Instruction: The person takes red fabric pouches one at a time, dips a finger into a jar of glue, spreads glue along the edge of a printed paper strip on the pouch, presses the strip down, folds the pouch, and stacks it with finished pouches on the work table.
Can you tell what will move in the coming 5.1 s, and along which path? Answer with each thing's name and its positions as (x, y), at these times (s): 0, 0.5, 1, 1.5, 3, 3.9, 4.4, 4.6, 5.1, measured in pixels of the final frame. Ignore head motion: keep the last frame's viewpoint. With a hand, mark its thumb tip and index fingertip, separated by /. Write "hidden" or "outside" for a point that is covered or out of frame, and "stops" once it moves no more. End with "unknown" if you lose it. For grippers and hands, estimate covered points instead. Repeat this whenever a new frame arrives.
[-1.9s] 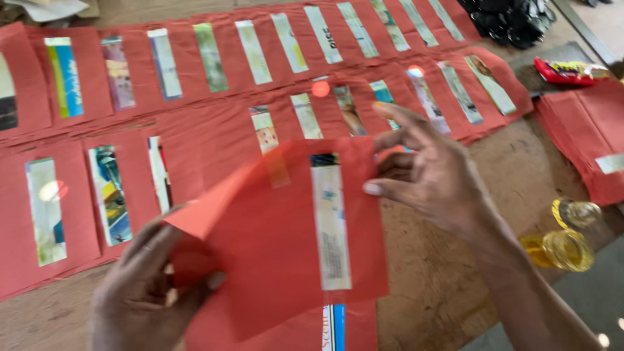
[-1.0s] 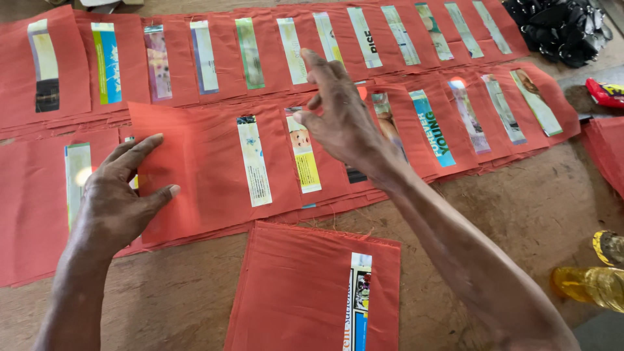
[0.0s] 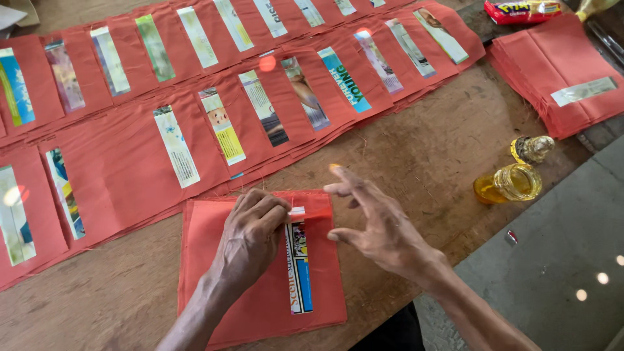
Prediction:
red fabric pouch with blue comic strip: (263, 268) (265, 271) (343, 277) (377, 229) (400, 228) stops
left hand: (285, 219)/(287, 216) (284, 237)/(286, 224) (289, 245)/(290, 218) (348, 206)/(358, 197) (417, 198)/(431, 173) (413, 195)/(425, 170) stops
right hand: (331, 234)/(337, 162) (346, 248)/(358, 171) (390, 245)/(393, 185) (523, 238)/(552, 193) (501, 298)/(506, 231) (435, 329)/(415, 283) (533, 216)/(530, 185) (526, 208)/(520, 182) outside

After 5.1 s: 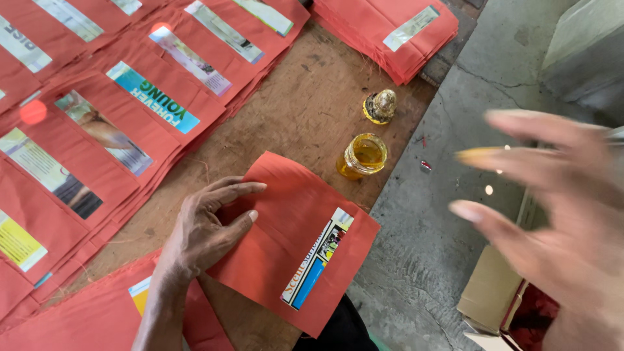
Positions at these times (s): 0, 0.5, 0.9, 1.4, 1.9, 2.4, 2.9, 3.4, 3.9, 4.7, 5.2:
red fabric pouch with blue comic strip: (290, 242) (289, 243) (293, 241) (299, 237) (300, 239) (297, 239) (294, 243) (287, 242) (353, 276) (94, 332) outside
left hand: (253, 217)/(262, 187) (255, 217)/(262, 188) (251, 217)/(259, 189) (242, 223)/(254, 192) (239, 223)/(252, 192) (243, 221)/(254, 192) (248, 214)/(257, 187) (259, 214)/(263, 190) (305, 338)/(325, 321) outside outside
right hand: (451, 212)/(464, 163) (368, 279)/(356, 216) (360, 288)/(330, 226) (333, 341)/(290, 294) (352, 315)/(310, 275) (344, 318)/(290, 286) (378, 261)/(352, 214) (377, 276)/(330, 231) (397, 296)/(426, 211) (7, 264)/outside outside

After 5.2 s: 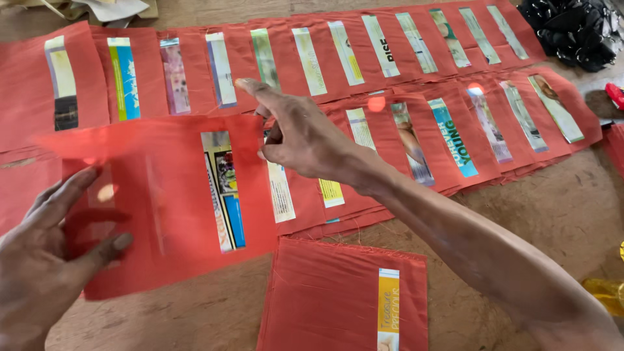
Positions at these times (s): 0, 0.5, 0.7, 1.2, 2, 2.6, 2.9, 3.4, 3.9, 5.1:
red fabric pouch with orange-and-white strip: (343, 307) (343, 307) (343, 307) (343, 307) outside (465, 324) outside (528, 316) (524, 313) (517, 306)
left hand: (120, 238)/(90, 173) (140, 224)/(115, 168) (137, 219)/(106, 167) (356, 283)/(363, 265) (389, 318)/(401, 291) (446, 280)/(452, 279) outside (568, 303)/(581, 274) (560, 298)/(584, 273) (555, 282)/(568, 255)
right hand: (267, 149)/(243, 76) (268, 129)/(245, 72) (279, 130)/(260, 73) (425, 258)/(422, 204) outside/(477, 293) outside outside outside outside outside

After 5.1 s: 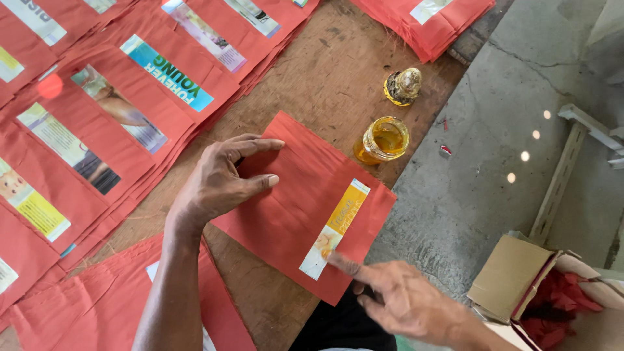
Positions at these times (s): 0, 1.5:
right hand: (357, 298)/(327, 249) (357, 286)/(315, 253)

